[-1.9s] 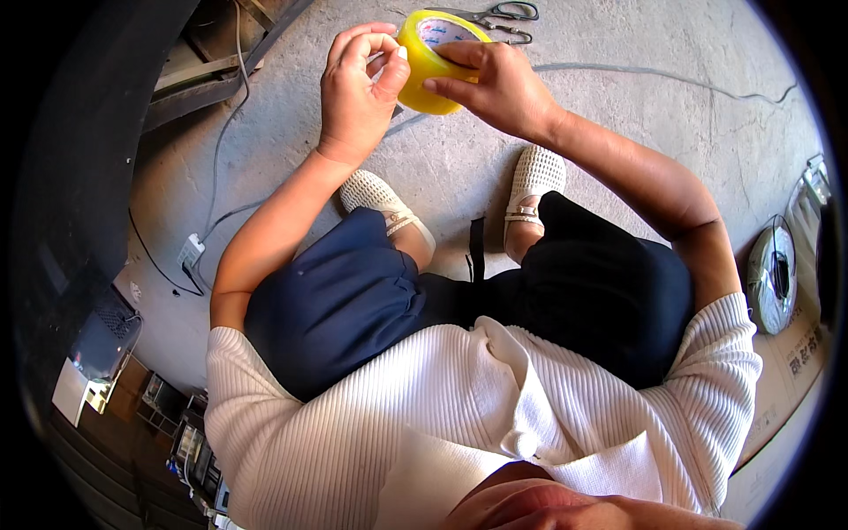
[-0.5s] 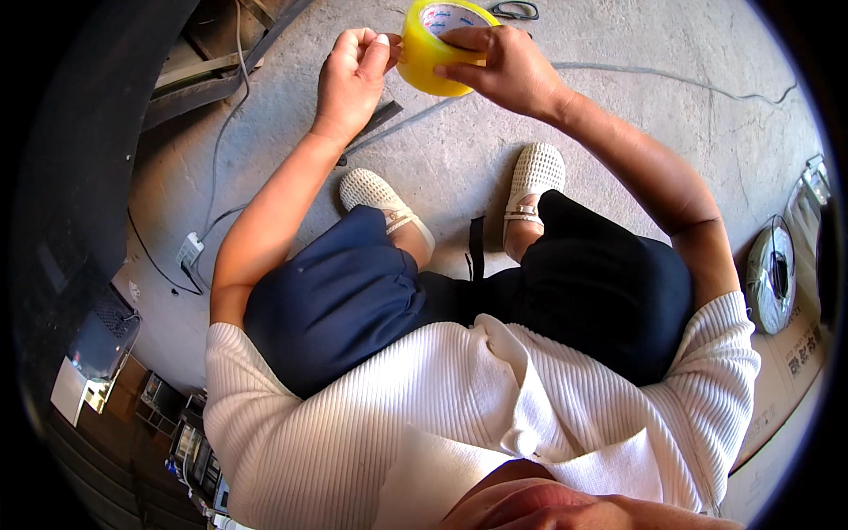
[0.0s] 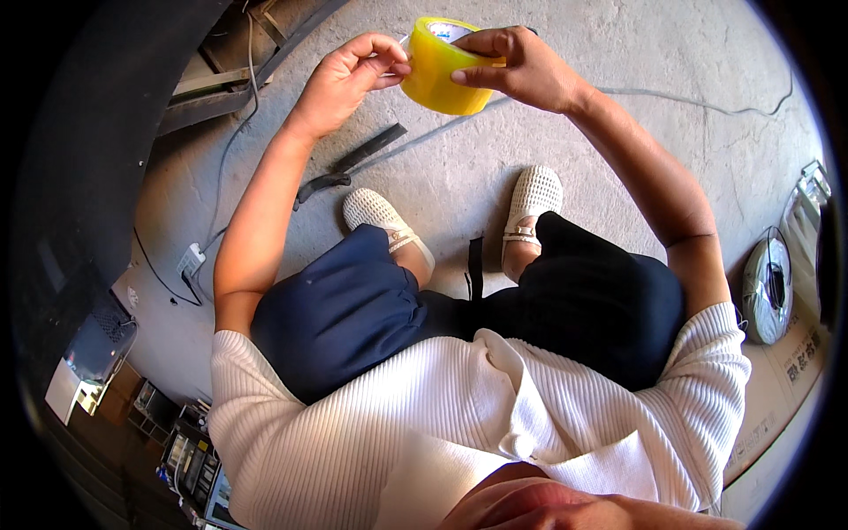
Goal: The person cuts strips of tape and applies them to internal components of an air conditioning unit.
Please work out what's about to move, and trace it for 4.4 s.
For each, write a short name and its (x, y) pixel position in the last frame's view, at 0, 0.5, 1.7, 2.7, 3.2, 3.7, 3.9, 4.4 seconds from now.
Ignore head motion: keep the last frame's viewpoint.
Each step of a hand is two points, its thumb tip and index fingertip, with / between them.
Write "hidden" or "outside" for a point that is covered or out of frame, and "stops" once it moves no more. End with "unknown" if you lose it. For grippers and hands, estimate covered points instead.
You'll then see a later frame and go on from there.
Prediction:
yellow tape roll: (448, 66) (450, 73) (445, 75) (461, 83) (464, 83) (457, 87) (453, 85) (464, 94)
left hand: (389, 58)/(403, 57) (387, 68)/(413, 67) (410, 73)/(413, 62) (420, 92)/(424, 66) (401, 77)/(418, 67) (419, 89)/(421, 67) (414, 89)/(419, 65) (402, 99)/(409, 79)
right hand: (455, 77)/(451, 48) (455, 84)/(448, 54) (450, 80)/(444, 59) (466, 80)/(457, 69) (469, 80)/(464, 71) (455, 83)/(453, 67) (455, 83)/(456, 63) (476, 77)/(461, 75)

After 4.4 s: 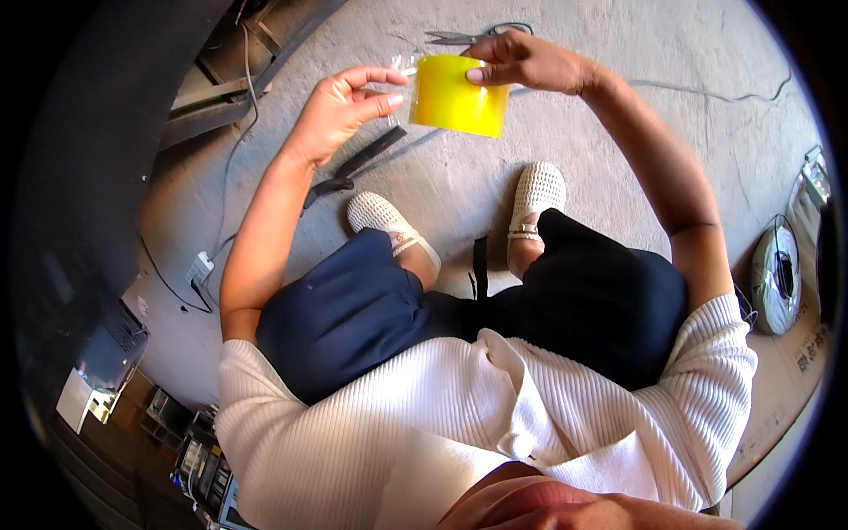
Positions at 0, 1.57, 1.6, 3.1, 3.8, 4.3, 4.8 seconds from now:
yellow tape roll: (458, 94) (435, 52) (433, 53) (399, 81) (482, 39) (471, 48) (508, 29)
black-handled scissors: (482, 37) (482, 37) (482, 37) (480, 38) (532, 78) (490, 32) (539, 20)
left hand: (397, 102)/(403, 82) (435, 56)/(412, 27) (434, 56)/(412, 27) (352, 95)/(339, 58) (439, 47)/(415, 13) (479, 49)/(452, 10) (408, 47)/(388, 32)
right hand: (469, 77)/(456, 75) (448, 69)/(459, 6) (450, 69)/(459, 9) (507, 47)/(512, 35) (516, 97)/(520, 91) (497, 49)/(513, 33) (538, 37)/(564, 34)

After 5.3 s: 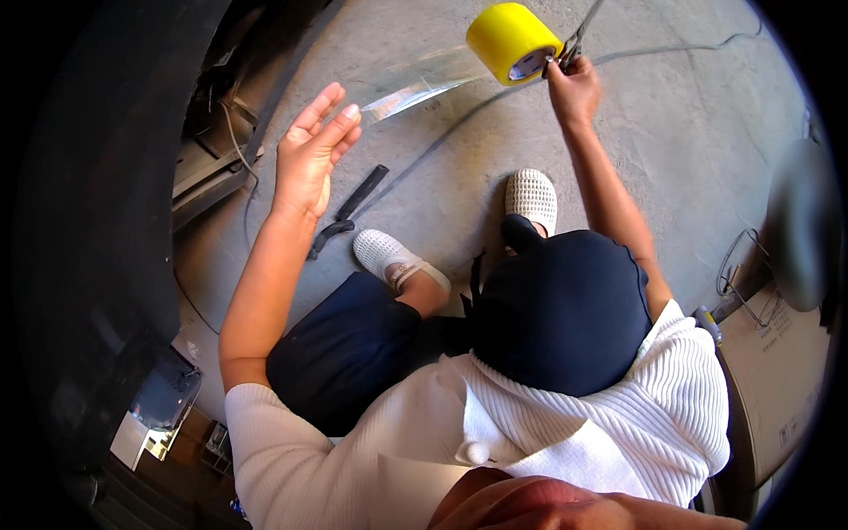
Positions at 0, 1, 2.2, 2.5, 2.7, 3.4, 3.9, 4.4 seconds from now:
yellow tape roll: (513, 42) (505, 74) (506, 78) (503, 80) (504, 79) (499, 82) stops
black-handled scissors: (572, 48) (572, 96) (522, 145) (519, 142) (515, 140) (503, 142) (496, 139) (490, 140)
left hand: (352, 111)/(337, 90) (459, 104)/(440, 53) (470, 90)/(435, 45) (466, 91)/(432, 46) (467, 91)/(433, 46) (442, 105)/(407, 60) (436, 107)/(393, 58) (430, 110)/(387, 63)
right hand: (547, 60)/(559, 67) (551, 139)/(544, 124) (547, 179)/(502, 208) (542, 174)/(498, 207) (537, 173)/(494, 205) (525, 182)/(487, 205) (515, 170)/(500, 209) (504, 187)/(506, 217)

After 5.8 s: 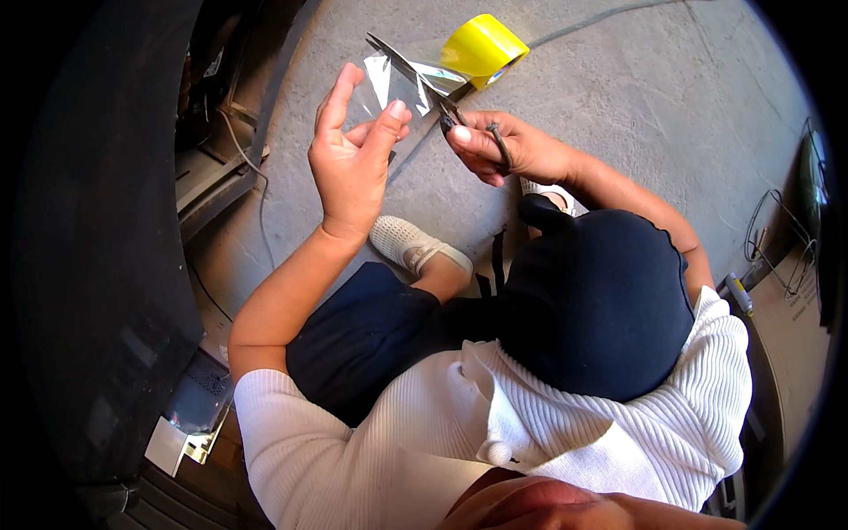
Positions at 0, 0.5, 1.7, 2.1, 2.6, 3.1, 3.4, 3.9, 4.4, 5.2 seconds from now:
black-handled scissors: (443, 103) (438, 96) (430, 124) (416, 145) (421, 154) (459, 119) (448, 138) (436, 141) stops
clear tape strip: (391, 85) (387, 89) (354, 149) (327, 156) (322, 154) (292, 162) (298, 159) (316, 104) (310, 82) (288, 44)
left hand: (399, 107)/(355, 72) (395, 114)/(353, 77) (365, 160)/(334, 130) (339, 161)/(312, 138) (339, 158)/(310, 137) (305, 169)/(278, 152) (301, 160)/(294, 138) (299, 124)/(317, 100) (286, 87)/(331, 77) (250, 90)/(276, 87)
right hand: (456, 129)/(469, 159) (456, 112)/(450, 153) (423, 150)/(458, 144) (429, 190)/(450, 142) (430, 170)/(444, 158) (461, 132)/(477, 136) (479, 153)/(483, 146) (324, 110)/(285, 82) (321, 72)/(308, 66) (298, 37)/(291, 32)

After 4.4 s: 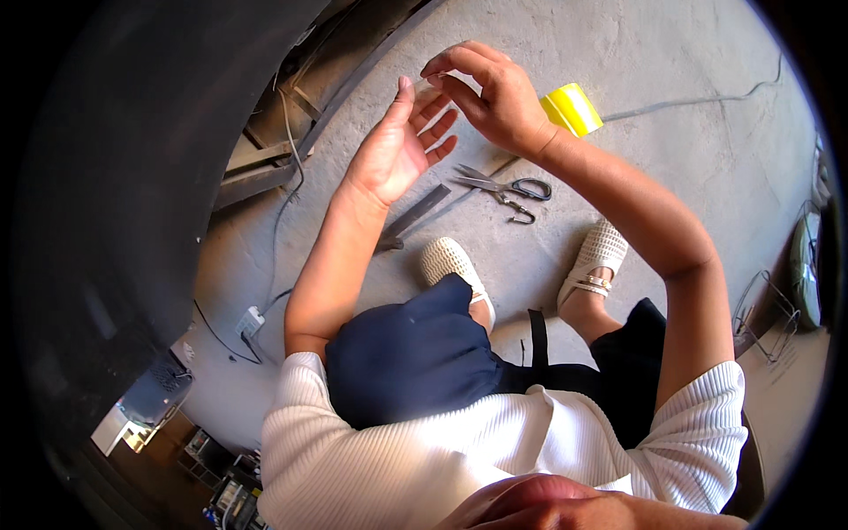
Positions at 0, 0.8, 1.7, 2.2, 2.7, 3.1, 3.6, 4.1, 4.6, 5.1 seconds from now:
clear tape strip: (432, 87) (412, 41) (332, 12) hidden hidden hidden hidden hidden hidden hidden
left hand: (403, 82)/(443, 92) (351, 71)/(373, 80) (331, 21)/(327, 29) (317, 15)/(299, 30) (315, 15)/(295, 33) (313, 13)/(293, 27) (307, 16)/(295, 31) (305, 11)/(308, 13) outside/(320, 8) (304, 8)/(314, 16)
right hand: (446, 82)/(437, 71) (428, 39)/(419, 31) (353, 0)/(365, 1) outside outside outside outside outside outside/(361, 6) outside/(321, 16)

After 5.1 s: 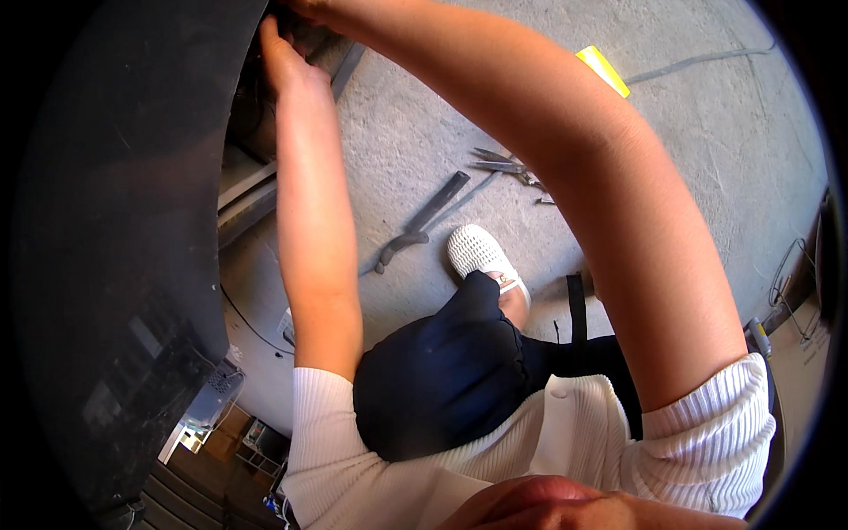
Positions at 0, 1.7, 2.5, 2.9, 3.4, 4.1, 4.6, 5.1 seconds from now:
left hand: (262, 19)/(278, 22) (289, 33)/(287, 31) (288, 41)/(284, 40) (293, 30)/(281, 18) (281, 27)/(265, 16) (253, 32)/(264, 25) (253, 33)/(263, 18) (541, 102)/(536, 83)
right hand: outside/(288, 20) (298, 22)/(307, 22) (295, 18)/(301, 7) (298, 9)/(295, 13) (297, 4)/(303, 9) (268, 6)/(271, 10) (386, 118)/(392, 107) (631, 123)/(624, 126)

